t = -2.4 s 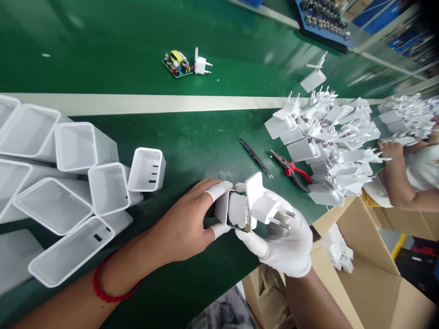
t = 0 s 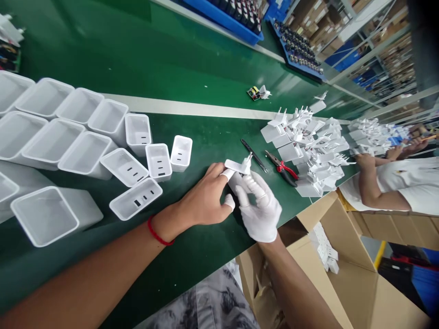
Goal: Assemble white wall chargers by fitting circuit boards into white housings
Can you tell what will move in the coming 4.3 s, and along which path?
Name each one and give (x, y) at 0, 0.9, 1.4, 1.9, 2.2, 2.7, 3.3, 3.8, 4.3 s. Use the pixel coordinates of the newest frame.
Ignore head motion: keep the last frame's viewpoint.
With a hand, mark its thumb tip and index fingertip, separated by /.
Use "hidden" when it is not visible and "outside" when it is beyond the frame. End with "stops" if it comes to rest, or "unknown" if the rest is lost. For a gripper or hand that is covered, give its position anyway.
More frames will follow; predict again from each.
white charger housing: (235, 181) (248, 181) (248, 184) (250, 124) (214, 83) (279, 101) stops
circuit board with white plug cap: (239, 168) (248, 170) (248, 175) (262, 109) (214, 64) (279, 93) stops
white charger housing: (181, 153) (181, 153) (181, 153) (181, 153) (181, 153) (160, 172) (201, 179) (232, 185) (240, 193)
circuit board with white plug cap: (8, 50) (8, 50) (8, 50) (8, 50) (8, 50) (108, 35) hidden (280, 180) (280, 186)
left hand: (227, 195)/(237, 180) (218, 180)/(230, 174) (218, 183)/(230, 181) (216, 188)/(229, 182) (232, 197)/(235, 190) (208, 173)/(203, 175) (222, 197)/(224, 187) (227, 205)/(233, 174) (245, 224)/(231, 196)
right hand: (244, 189)/(247, 174) (257, 191)/(270, 173) (263, 185)/(280, 165) (258, 114)/(259, 110) (217, 85)/(224, 74) (166, 99)/(178, 76) (230, 89)/(229, 70) (273, 202)/(290, 158) (277, 205)/(299, 161)

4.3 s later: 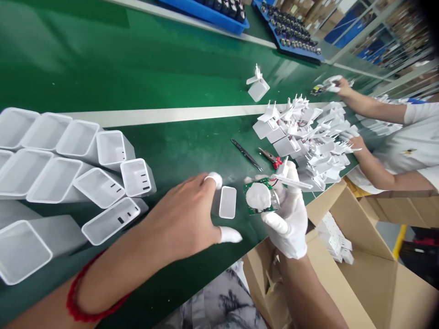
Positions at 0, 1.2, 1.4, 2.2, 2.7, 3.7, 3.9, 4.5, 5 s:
white charger housing: (226, 202) (219, 205) (221, 203) (230, 195) (256, 184) (238, 184) (235, 182) (289, 179) (273, 187)
circuit board with white plug cap: (260, 196) (229, 196) (228, 194) (233, 178) (270, 176) (242, 172) (243, 167) (305, 159) (311, 162)
left hand: (234, 235)/(219, 204) (215, 211)/(227, 194) (215, 211)/(226, 196) (229, 213)/(224, 173) (221, 198)/(216, 167) (213, 189)/(220, 178) (214, 188)/(216, 183) (218, 189)/(216, 188) (226, 199)/(236, 171)
right hand: (263, 215)/(288, 162) (227, 220)/(238, 181) (224, 228)/(238, 179) (239, 207)/(247, 190) (253, 195)/(259, 180) (266, 176)/(259, 162) (231, 190)/(237, 169) (297, 169)/(282, 162) (282, 186)/(264, 178)

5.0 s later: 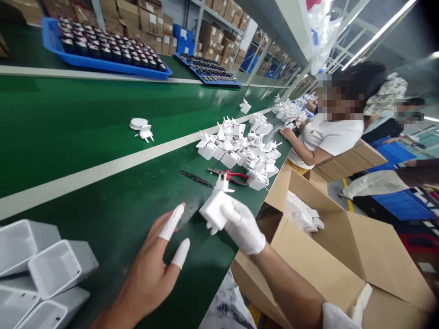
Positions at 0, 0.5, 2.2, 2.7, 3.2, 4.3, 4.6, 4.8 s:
white charger housing: (215, 210) (268, 179) hidden hidden hidden hidden hidden hidden
circuit board with white plug cap: (222, 186) (290, 175) hidden hidden hidden hidden hidden hidden
white charger housing: (62, 267) (62, 267) (62, 267) (62, 267) (62, 267) (62, 267) (62, 267) (68, 255)
circuit board with white plug cap: (141, 126) (141, 126) (141, 126) (193, 108) (174, 211) (186, 227) (202, 222) (208, 207)
left hand: (182, 239)/(183, 207) (179, 251)/(192, 218) unknown
right hand: (221, 207)/(211, 202) (274, 182)/(277, 173) (194, 111)/(197, 105) (191, 110)/(195, 111) (182, 179)/(159, 198) (182, 261)/(209, 197) (211, 224)/(205, 191) (222, 190)/(204, 190)

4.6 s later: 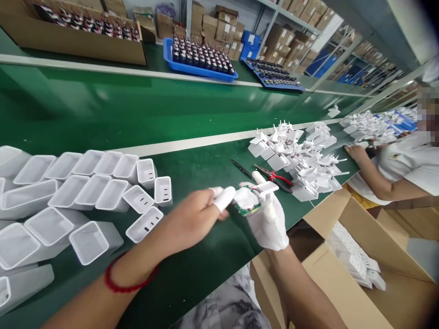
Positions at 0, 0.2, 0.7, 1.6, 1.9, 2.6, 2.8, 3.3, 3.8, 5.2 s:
white charger housing: (163, 191) (166, 185) hidden hidden hidden (202, 207) stops
circuit board with white plug cap: (247, 199) (255, 189) (258, 189) (241, 191) (243, 192) (259, 186) (259, 186) (225, 176) (208, 163) (194, 162)
left hand: (221, 201)/(222, 205) (175, 203)/(171, 199) (220, 203)/(217, 208) (220, 192)/(224, 194) (224, 191)/(226, 194) (231, 209)/(237, 213) (233, 207)/(241, 196) (207, 179)/(215, 170) (193, 168)/(194, 161) (176, 156)/(174, 156)
right hand: (263, 196)/(256, 174) (273, 177)/(253, 175) (277, 176)/(256, 178) (260, 183)/(243, 179) (257, 183)/(240, 180) (278, 179)/(257, 177) (278, 177)/(259, 180) (240, 170)/(225, 172) (228, 159)/(213, 159) (211, 160)/(199, 159)

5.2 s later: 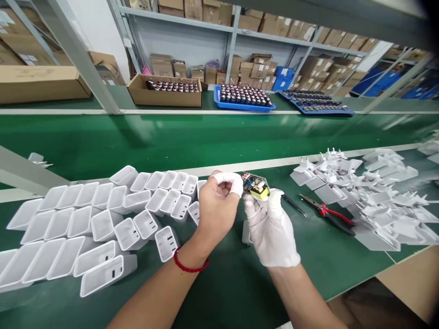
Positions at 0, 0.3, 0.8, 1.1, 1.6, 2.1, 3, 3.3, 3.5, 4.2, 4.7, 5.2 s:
white charger housing: (246, 233) (246, 233) (246, 233) (246, 233) (257, 231) (258, 226) (260, 229) (266, 223) (273, 225) (266, 231) (265, 234) (265, 236)
circuit board with white plug cap: (255, 186) (258, 189) (260, 191) (279, 196) (278, 177) (288, 204) (293, 220) (290, 223) (296, 220) (287, 228) (278, 224) (275, 224)
left hand: (243, 181)/(241, 180) (244, 184)/(254, 177) (246, 185)/(252, 182) (231, 173)/(224, 161) (240, 235)/(248, 241) (272, 209)/(276, 187) (239, 235)/(250, 238) (253, 232)/(257, 225) (259, 238)/(264, 231) (262, 242)/(264, 235) (263, 244)/(265, 235) (257, 242)/(265, 233)
right hand: (274, 187)/(258, 184) (276, 188)/(255, 186) (276, 188)/(256, 189) (296, 200)/(292, 179) (273, 183)/(281, 179) (307, 203)/(288, 194) (306, 228)/(306, 197) (295, 235)/(304, 202) (304, 227)/(312, 199) (289, 251)/(296, 207) (281, 245)/(282, 203) (277, 244)/(279, 207)

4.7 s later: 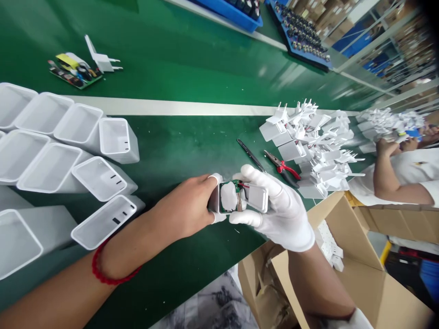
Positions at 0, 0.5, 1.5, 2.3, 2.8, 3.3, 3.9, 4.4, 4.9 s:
white charger housing: (216, 198) (216, 200) (216, 203) (222, 201) (222, 203) (222, 206) (217, 187) (221, 190) (253, 186)
circuit board with white plug cap: (233, 196) (228, 195) (227, 192) (231, 202) (234, 202) (237, 202) (225, 185) (230, 185) (249, 162)
left hand: (212, 210)/(216, 200) (206, 209)/(216, 199) stops

